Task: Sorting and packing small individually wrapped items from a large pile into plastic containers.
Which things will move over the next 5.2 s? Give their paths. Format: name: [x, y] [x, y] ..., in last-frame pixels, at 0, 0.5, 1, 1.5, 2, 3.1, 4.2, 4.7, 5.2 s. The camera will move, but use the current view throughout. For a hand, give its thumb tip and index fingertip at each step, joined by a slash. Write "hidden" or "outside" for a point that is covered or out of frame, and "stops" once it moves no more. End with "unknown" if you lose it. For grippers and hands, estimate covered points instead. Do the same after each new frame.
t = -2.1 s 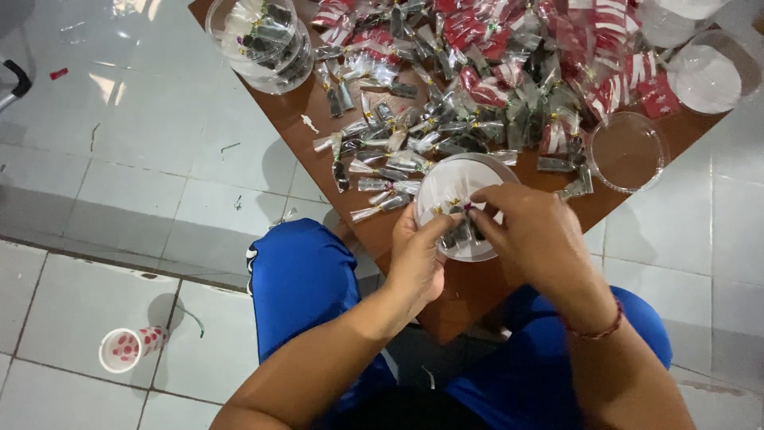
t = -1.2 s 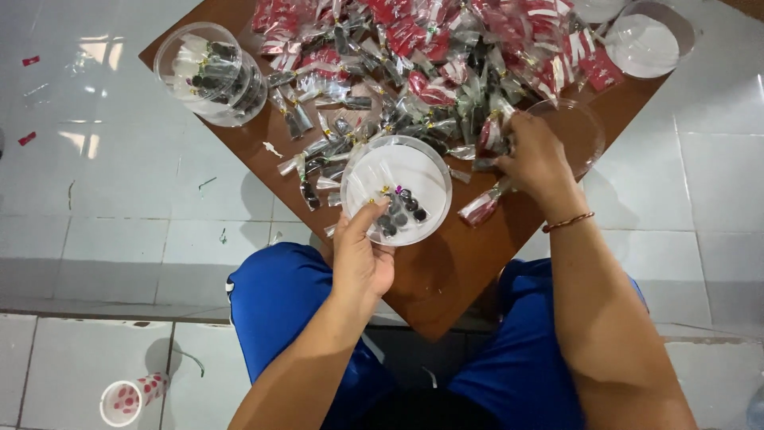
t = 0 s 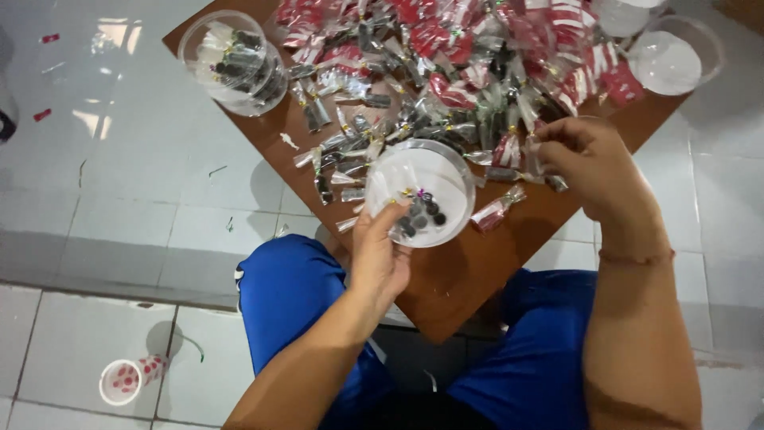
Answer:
round clear plastic container with white liner: [420, 192] [432, 198] [431, 197] [406, 184] [404, 184] [410, 186] [424, 192] [431, 198] [430, 197]
wrapped dark candy with purple tie: [432, 209] [441, 213] [443, 213] [420, 199] [418, 199] [423, 202] [434, 208] [441, 213] [439, 213]
wrapped dark candy with gold tie: [532, 155] [456, 196] [454, 204] [433, 189] [431, 190] [437, 193] [447, 200] hidden hidden
wrapped dark candy with gold tie: [505, 174] [505, 174] [505, 174] [505, 174] [495, 186] [589, 128] [440, 182] [418, 211] [416, 212]
left hand: [408, 204]/[395, 183] [419, 200]/[406, 186] [419, 194]/[408, 189] [388, 186]/[379, 181] [386, 186]/[375, 182] [393, 191]/[380, 176] [401, 190]/[394, 182] [407, 187]/[405, 190] [403, 188]/[404, 190]
right hand: [536, 145]/[530, 145] [449, 208]/[458, 192] [452, 194]/[457, 185] [550, 173]/[544, 163] [515, 184]/[515, 172] [609, 82]/[599, 86] [479, 156]/[464, 145] [451, 181]/[460, 178] [446, 178]/[458, 174]

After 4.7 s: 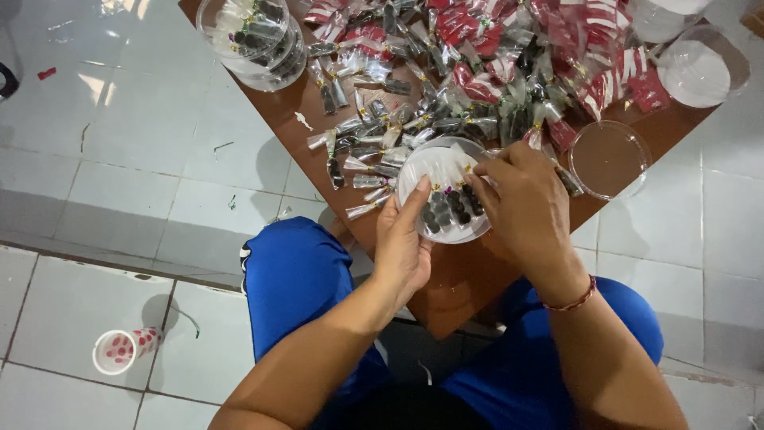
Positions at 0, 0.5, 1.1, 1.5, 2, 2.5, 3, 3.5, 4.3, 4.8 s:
round clear plastic container with white liner: [449, 190] [447, 189] [439, 183] [438, 182] [454, 187] [463, 196] [460, 193] [455, 187] [390, 154] [425, 171]
wrapped dark candy with purple tie: [457, 207] [455, 207] [449, 199] [447, 199] hidden hidden hidden [468, 204] [409, 167] [439, 187]
wrapped dark candy with gold tie: [472, 197] [470, 196] [466, 182] [464, 178] hidden hidden hidden hidden hidden hidden
wrapped dark candy with gold tie: [567, 182] [562, 175] [558, 169] [560, 164] [432, 210] [424, 222] [425, 224] [429, 214] hidden hidden
wrapped dark candy with gold tie: hidden hidden hidden hidden hidden hidden hidden hidden [468, 164] [522, 125]
left hand: [426, 177]/[421, 180] [421, 177]/[421, 180] [412, 177]/[407, 172] [386, 171]/[399, 168] [399, 168]/[423, 174] [406, 190]/[424, 196] [424, 190]/[422, 194] [444, 208]/[428, 186] [383, 183]/[361, 158] [413, 198]/[395, 169]
right hand: [470, 174]/[479, 173] [466, 171]/[477, 168] [560, 183]/[567, 184] [561, 174]/[575, 193] [440, 206]/[440, 194] [422, 223]/[419, 214] [434, 231]/[428, 214] [477, 178]/[475, 158] [481, 181]/[492, 180] [560, 113]/[560, 109]

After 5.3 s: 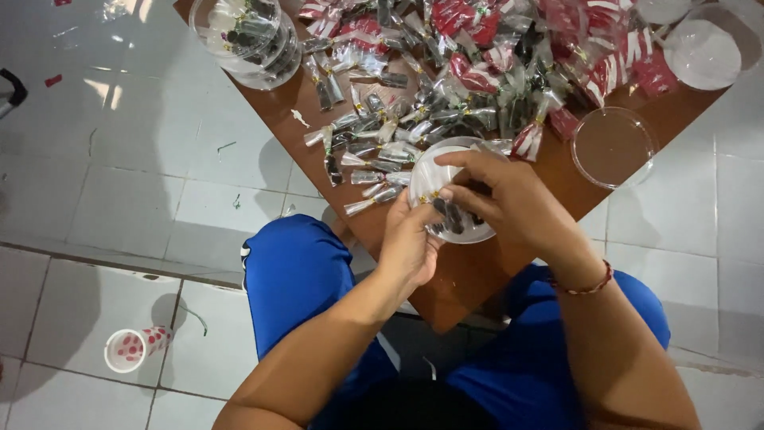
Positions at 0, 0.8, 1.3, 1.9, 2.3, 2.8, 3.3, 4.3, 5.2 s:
round clear plastic container with white liner: [462, 190] [457, 186] [414, 159] [381, 146] [385, 148] [416, 161] [432, 170] [445, 183] [370, 143]
wrapped dark candy with purple tie: hidden hidden [431, 173] [402, 159] [405, 160] [433, 176] hidden hidden [393, 156]
wrapped dark candy with green tie: hidden hidden hidden [475, 144] [479, 134] [505, 138] [428, 179] [436, 199] [375, 161]
left hand: [445, 212]/[433, 181] [441, 209]/[429, 182] [401, 187]/[383, 157] [373, 174]/[352, 151] [376, 177]/[355, 156] [404, 188]/[389, 160] [424, 195]/[407, 169] [441, 194]/[422, 175] [371, 158]/[343, 144]
right hand: [446, 192]/[436, 160] [450, 208]/[447, 202] [520, 138]/[518, 125] [493, 161]/[502, 153] [478, 145]/[484, 143] [512, 136]/[527, 98] [440, 181]/[438, 168] [450, 200]/[437, 189] [429, 174]/[421, 160]

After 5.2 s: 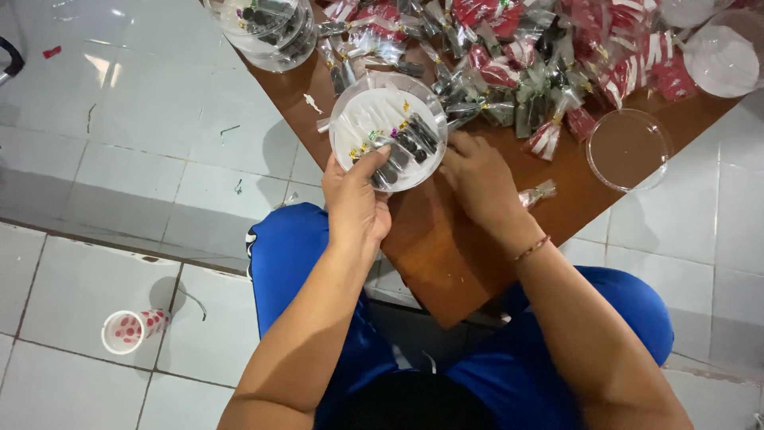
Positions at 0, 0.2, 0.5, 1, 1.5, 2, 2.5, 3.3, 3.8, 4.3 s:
round clear plastic container with white liner: [388, 131] [387, 134] [407, 142] [455, 171] [459, 174] [460, 177] [462, 182] [433, 155] [387, 132] [404, 141]
wrapped dark candy with purple tie: [411, 146] [410, 147] [427, 157] [469, 187] [472, 191] [475, 194] hidden hidden hidden hidden
wrapped dark candy with green tie: [392, 150] [392, 152] [409, 160] [452, 188] [454, 189] [457, 191] hidden hidden hidden hidden
wrapped dark candy with twist tie: [448, 148] [454, 151] [512, 113] [560, 124] [567, 133] [535, 131] [479, 187] [450, 174] [413, 149] [428, 162]
left hand: [388, 146]/[359, 131] [386, 147]/[358, 133] [407, 157]/[380, 139] [448, 187]/[428, 160] [451, 190]/[428, 161] [454, 191]/[432, 163] [458, 190]/[438, 172] [426, 165]/[404, 145] [380, 141]/[359, 134] [401, 150]/[379, 140]
right hand: [443, 167]/[436, 152] [457, 156]/[456, 144] [542, 98]/[550, 104] [583, 77]/[569, 93] [577, 118]/[550, 108] [536, 130]/[548, 100] [480, 183]/[475, 175] [519, 134]/[536, 97] [468, 170]/[459, 150] [469, 178]/[474, 164]

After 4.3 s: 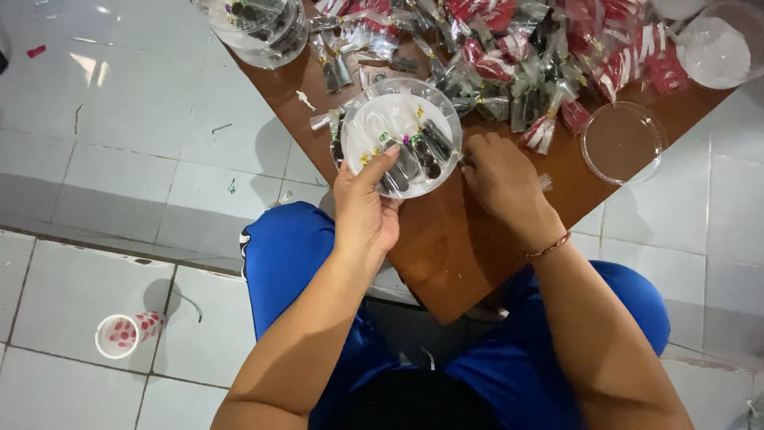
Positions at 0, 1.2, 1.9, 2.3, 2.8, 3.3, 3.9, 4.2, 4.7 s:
round clear plastic container with white liner: [401, 137] [447, 167] [445, 168] [446, 165] [369, 122] [388, 131] [420, 148] [436, 157] [445, 163]
wrapped dark candy with gold tie: [464, 159] [487, 166] [481, 172] [482, 169] [409, 108] [427, 122] hidden hidden hidden
wrapped dark candy with gold tie: hidden hidden hidden hidden [400, 179] [438, 173] [509, 110] [463, 161] [464, 170]
left hand: [398, 146]/[376, 137] [443, 168]/[421, 161] [441, 168]/[420, 160] [439, 169]/[420, 160] [368, 131]/[343, 124] [384, 140]/[359, 130] [418, 153]/[394, 145] [435, 162]/[411, 151] [441, 168]/[421, 156]
right hand: [466, 173]/[471, 159] [484, 155]/[490, 146] [487, 174]/[485, 169] [491, 171]/[484, 166] [483, 159]/[483, 140] [443, 176]/[442, 166] [517, 131]/[517, 108] [469, 168]/[466, 149] [464, 164]/[455, 154]

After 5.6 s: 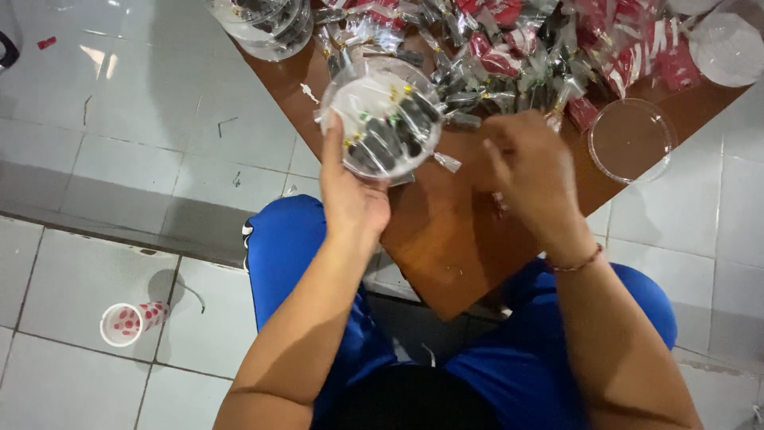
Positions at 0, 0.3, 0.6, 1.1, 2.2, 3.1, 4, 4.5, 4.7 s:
round clear plastic container with white liner: [381, 118] [372, 117] [384, 122] [428, 143] [466, 166] [468, 170] [379, 111] [372, 114] [412, 121]
wrapped dark candy with twist tie: [400, 179] [392, 187] [415, 179] [463, 118] [441, 189] [441, 196] hidden hidden hidden
left hand: [331, 119]/[351, 122] [321, 114]/[341, 116] [336, 113]/[351, 115] [380, 131]/[398, 136] [421, 141]/[432, 155] [437, 176]/[432, 170] [369, 136]/[347, 117] [363, 135]/[342, 119] [402, 142]/[381, 128]
right hand: [487, 144]/[485, 127] [393, 201]/[393, 186] [416, 182]/[419, 173] [457, 149]/[471, 126] [443, 198]/[430, 177] [452, 200]/[443, 183] [488, 138]/[483, 127] [459, 152]/[453, 143] [440, 156]/[438, 137]

